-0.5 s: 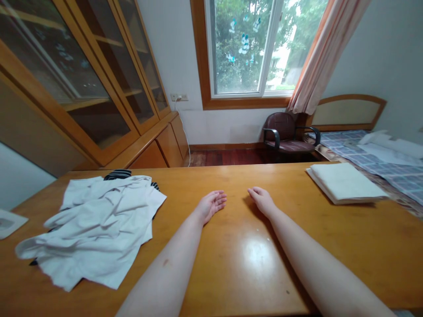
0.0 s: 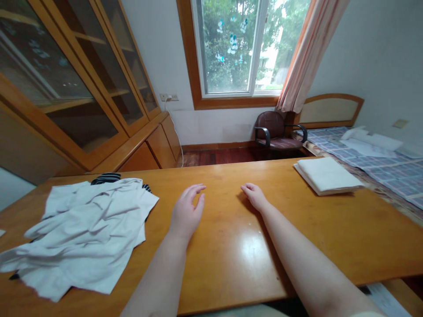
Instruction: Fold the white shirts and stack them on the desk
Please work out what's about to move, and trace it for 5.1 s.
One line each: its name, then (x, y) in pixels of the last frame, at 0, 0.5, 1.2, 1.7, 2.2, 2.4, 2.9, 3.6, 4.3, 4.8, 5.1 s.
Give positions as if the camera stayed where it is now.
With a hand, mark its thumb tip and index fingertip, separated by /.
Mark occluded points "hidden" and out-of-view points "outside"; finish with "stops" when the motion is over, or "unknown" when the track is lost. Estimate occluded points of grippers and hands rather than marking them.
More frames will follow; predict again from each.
white long-sleeved button-up shirt: (94, 229) (100, 224) (197, 217) (210, 226) (206, 226) (207, 228) (210, 231) (213, 234) (216, 233) stops
left hand: (202, 196)/(203, 190) (99, 218)/(83, 222) (189, 197)/(184, 193) (209, 201)/(207, 196) (185, 191)/(185, 194) (187, 202)/(181, 187) (200, 201)/(201, 197) (200, 208)/(210, 203) (204, 206)/(205, 211) (203, 207)/(200, 187) (195, 204)/(195, 200)
right hand: (240, 187)/(246, 194) (242, 187)/(247, 194) (243, 186)/(247, 193) (245, 184)/(251, 176) (258, 185)/(268, 174) (244, 192)/(241, 178) (235, 195)/(235, 194) (230, 205)/(226, 199) (238, 192)/(234, 187) (241, 189)/(241, 191) (248, 186)/(244, 183)

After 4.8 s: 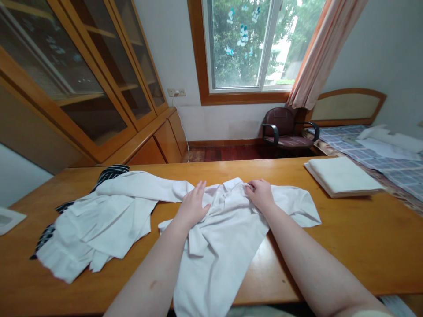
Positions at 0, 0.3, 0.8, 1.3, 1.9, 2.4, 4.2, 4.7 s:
white long-sleeved button-up shirt: (221, 229) (222, 229) (223, 229) (221, 226) (222, 223) (222, 223) (224, 216) (226, 216)
left hand: (208, 203)/(206, 183) (201, 200)/(200, 195) (209, 203)/(209, 199) (206, 196)/(206, 188) (201, 197)/(196, 196) (190, 194)/(196, 189) unknown
right hand: (248, 187)/(248, 189) (256, 184)/(252, 181) (245, 190)/(244, 188) (242, 194)/(246, 194) (245, 193)/(246, 182) (248, 191)/(251, 188) (243, 190)/(241, 191) (241, 199)/(243, 185)

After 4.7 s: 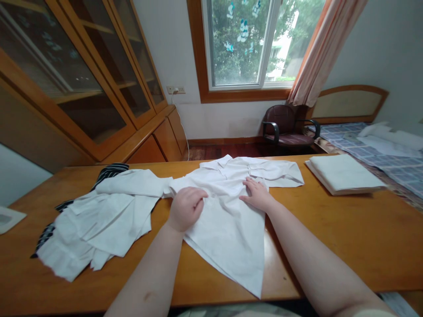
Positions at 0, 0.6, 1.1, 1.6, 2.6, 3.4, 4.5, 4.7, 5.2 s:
white long-sleeved button-up shirt: (226, 214) (228, 215) (231, 219) (232, 219) (233, 222) (231, 231) stops
left hand: (198, 198)/(205, 196) (223, 232)/(221, 223) (228, 226)/(233, 222) (215, 209)/(211, 193) (245, 289)/(258, 247) outside/(262, 300) (201, 298)/(225, 261) (197, 315)/(219, 265) (204, 192)/(196, 190)
right hand: (240, 197)/(243, 183) (243, 188)/(243, 183) (245, 186)/(243, 185) (253, 184)/(251, 176) (248, 201)/(249, 184) (252, 211)/(253, 192) (233, 202)/(234, 191) (227, 203)/(232, 187) unknown

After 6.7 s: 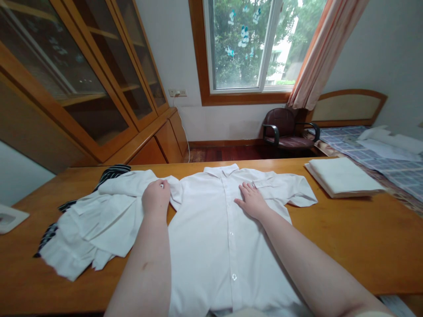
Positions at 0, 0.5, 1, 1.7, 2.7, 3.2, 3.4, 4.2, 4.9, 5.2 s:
left hand: (164, 181)/(166, 183) (141, 188)/(121, 188) (196, 186)/(193, 170) (184, 197)/(184, 189) (179, 187)/(181, 182) (176, 184)/(177, 184) (174, 182)/(175, 178) (177, 185)/(177, 184) (183, 187)/(183, 181) (194, 194)/(188, 185)

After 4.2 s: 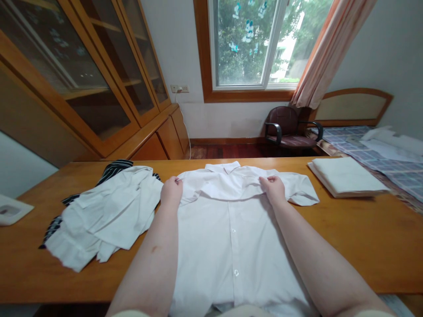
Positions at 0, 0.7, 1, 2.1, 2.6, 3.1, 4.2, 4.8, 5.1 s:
left hand: (180, 181)/(179, 180) (185, 184)/(185, 178) (196, 191)/(190, 182) (184, 183)/(182, 182) (185, 183)/(188, 182) (187, 183)/(188, 183) (189, 185)/(189, 184) (187, 187)/(188, 182) (190, 187)/(188, 180)
right hand: (260, 177)/(265, 179) (259, 182)/(262, 174) (258, 182)/(263, 183) (260, 199)/(256, 205) (245, 196)/(240, 189) (241, 199)/(240, 201) (241, 199)/(241, 203) (245, 199)/(248, 199) (244, 202)/(252, 204)

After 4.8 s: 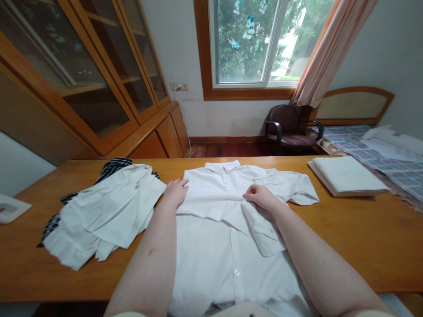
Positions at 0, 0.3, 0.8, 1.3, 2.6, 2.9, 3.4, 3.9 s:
white long-sleeved button-up shirt: (233, 229) (233, 229) (233, 229) (233, 229) (232, 224) (231, 219) stops
left hand: (186, 186)/(187, 180) (190, 186)/(187, 179) (182, 182)/(178, 174) (172, 213)/(176, 212) (211, 198)/(204, 182) (211, 191)/(204, 178) (203, 186)/(203, 181) (208, 193)/(202, 180)
right hand: (244, 198)/(248, 198) (243, 201)/(252, 203) (246, 196)/(247, 193) (247, 191)/(247, 193) (245, 186)/(242, 181) (241, 180)/(238, 176) (250, 200)/(247, 196) (267, 192)/(260, 199)

